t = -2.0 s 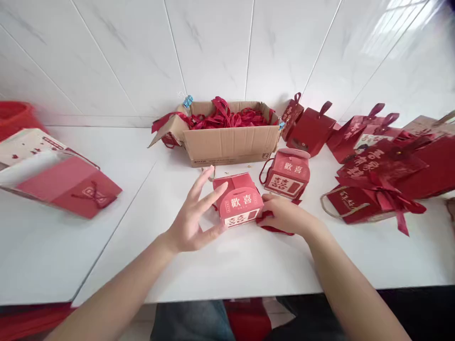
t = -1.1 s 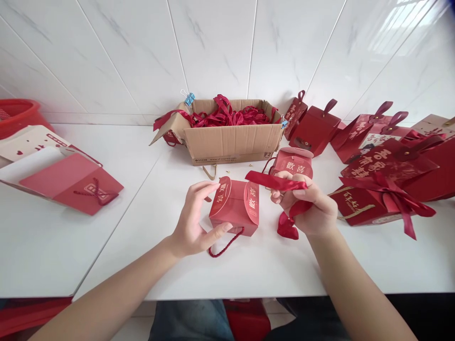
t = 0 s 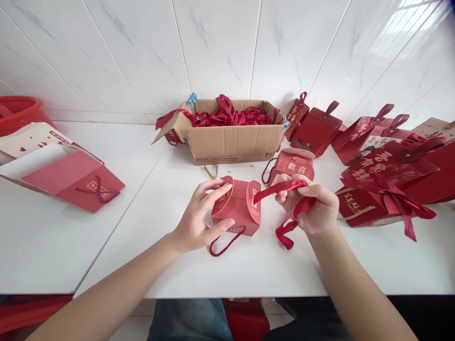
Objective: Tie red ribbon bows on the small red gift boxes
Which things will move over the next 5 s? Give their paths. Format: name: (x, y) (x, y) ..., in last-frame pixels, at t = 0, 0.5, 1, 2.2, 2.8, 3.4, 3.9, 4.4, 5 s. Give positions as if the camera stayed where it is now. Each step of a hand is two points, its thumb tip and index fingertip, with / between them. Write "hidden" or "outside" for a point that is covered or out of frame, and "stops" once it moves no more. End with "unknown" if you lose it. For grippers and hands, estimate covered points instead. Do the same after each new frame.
red satin ribbon: (299, 197) (300, 194) (299, 194) (296, 192) (297, 192) (293, 200) (277, 208) (269, 211) (268, 235)
right hand: (298, 191)/(299, 193) (301, 188)/(300, 186) (301, 190)/(301, 189) (299, 193)/(302, 199) (298, 197)/(307, 202) (295, 207)/(309, 209) (271, 207)/(282, 214) (265, 188)/(273, 206) (245, 181)/(249, 183)

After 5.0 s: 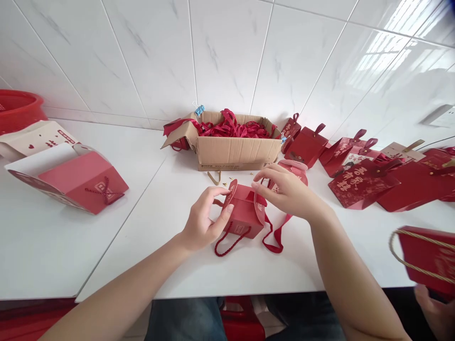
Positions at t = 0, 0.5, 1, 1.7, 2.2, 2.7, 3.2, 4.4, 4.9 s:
small red gift box with cord handle: (245, 210) (244, 211) (244, 215) (248, 219) (251, 217) (247, 218) (252, 206) (252, 203) (262, 203)
red satin ribbon: (274, 232) (270, 224) (269, 217) (272, 225) (237, 191) (241, 181) (245, 171) (256, 153) (267, 145)
left hand: (230, 208)/(232, 193) (226, 205)/(228, 193) (223, 204)/(222, 189) (223, 192)/(219, 210) (182, 147)/(183, 158) (211, 56)/(228, 87) (185, 44)/(204, 78) (233, 69)/(257, 103) (239, 77)/(270, 96)
right hand: (255, 185)/(256, 187) (237, 190)/(242, 197) (229, 192)/(242, 180) (223, 213)/(227, 194) (255, 212)/(259, 196) (272, 213)/(274, 212) (285, 174)/(279, 177) (302, 130)/(283, 150) (293, 130)/(275, 141)

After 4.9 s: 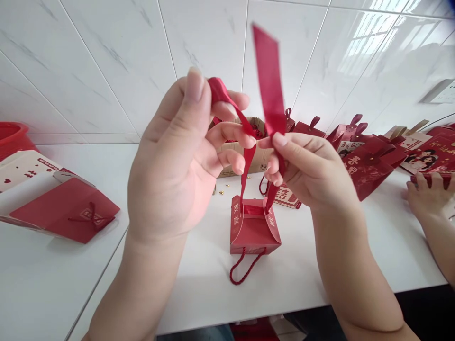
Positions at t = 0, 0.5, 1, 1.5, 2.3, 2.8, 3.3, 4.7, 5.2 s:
small red gift box with cord handle: (254, 226) (254, 229) (254, 226) (250, 223) (247, 186) (245, 180) (241, 179) (246, 199) (246, 199)
red satin ribbon: (249, 159) (252, 158) (276, 153) (261, 157) (249, 142) (242, 157) (241, 164) (247, 184) (247, 184)
left hand: (197, 82)/(235, 104) (254, 121)/(276, 130) (264, 177)/(270, 172) (257, 132)/(261, 152) (205, 117)/(200, 130) (188, 144)/(184, 149) unknown
right hand: (279, 136)/(261, 148) (265, 154)/(251, 172) (273, 133)/(260, 148) (269, 147)/(265, 169) (282, 131)/(277, 150) (288, 145)/(284, 154) (294, 154)/(293, 162) (252, 192)/(249, 186) (250, 196)/(247, 187)

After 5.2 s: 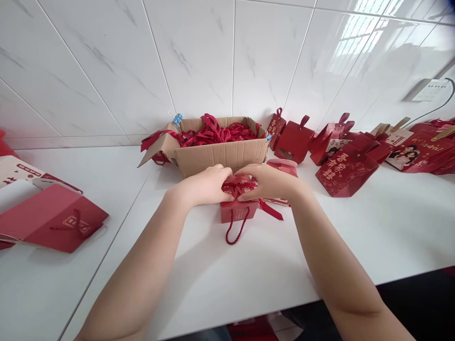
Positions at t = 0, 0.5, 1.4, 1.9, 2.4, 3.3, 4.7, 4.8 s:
red satin ribbon: (239, 185) (238, 187) (237, 187) (239, 186) (239, 187) (236, 188) (244, 167) (244, 167)
left hand: (233, 196)/(226, 189) (236, 198)/(225, 191) (231, 194)/(227, 187) (234, 190)/(215, 194) (227, 190)/(210, 194) (222, 190)/(206, 190) (227, 181)/(210, 186) (227, 181)/(211, 187)
right hand: (242, 197)/(239, 187) (242, 190)/(247, 191) (246, 187)/(251, 188) (245, 187)/(264, 188) (247, 188)/(267, 186) (253, 189)/(261, 196) (242, 161)/(241, 159) (242, 162)/(241, 160)

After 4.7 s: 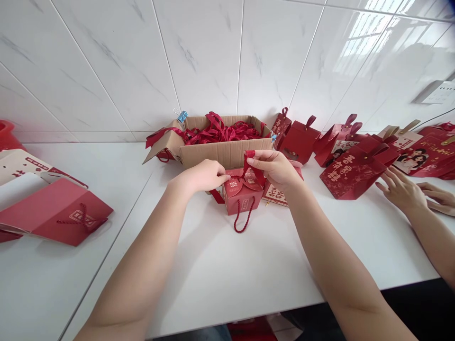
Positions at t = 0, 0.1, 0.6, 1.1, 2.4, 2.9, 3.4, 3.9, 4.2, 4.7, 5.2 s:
small red gift box with cord handle: (243, 192) (243, 192) (243, 193) (243, 193) (244, 193) (244, 193) (245, 193) (238, 197) (241, 197) (239, 199) (239, 201)
red satin ribbon: (249, 167) (249, 166) (245, 168) (243, 166) (244, 174) (243, 172) (242, 172) (241, 174) (243, 171) (238, 174) (235, 171)
left hand: (231, 179)/(214, 184) (231, 180)/(215, 185) (248, 158)/(245, 159) (244, 156)/(240, 159) (248, 166)/(238, 168) (248, 165)/(239, 165) (235, 181)/(232, 178) (235, 178)/(229, 180) (238, 175)/(233, 177) (236, 166)/(246, 165) (241, 165)/(248, 150)
right hand: (247, 160)/(246, 159) (247, 161)/(247, 159) (242, 165)/(241, 163) (241, 167)/(243, 169) (247, 184)/(243, 170) (242, 175)/(241, 178) (240, 175)/(246, 177) (240, 179)/(247, 179) (240, 174)/(243, 179) (242, 182)/(244, 189) (233, 179)/(245, 189)

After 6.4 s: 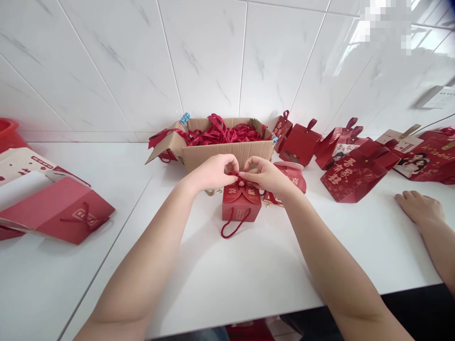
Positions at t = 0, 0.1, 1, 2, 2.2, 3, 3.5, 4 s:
small red gift box with cord handle: (241, 201) (241, 201) (246, 196) stops
red satin ribbon: (240, 177) (240, 177) (240, 174) (247, 173) stops
right hand: (237, 173)/(246, 171) (237, 174)/(244, 175) (244, 176)/(246, 185) (248, 171)/(254, 182) stops

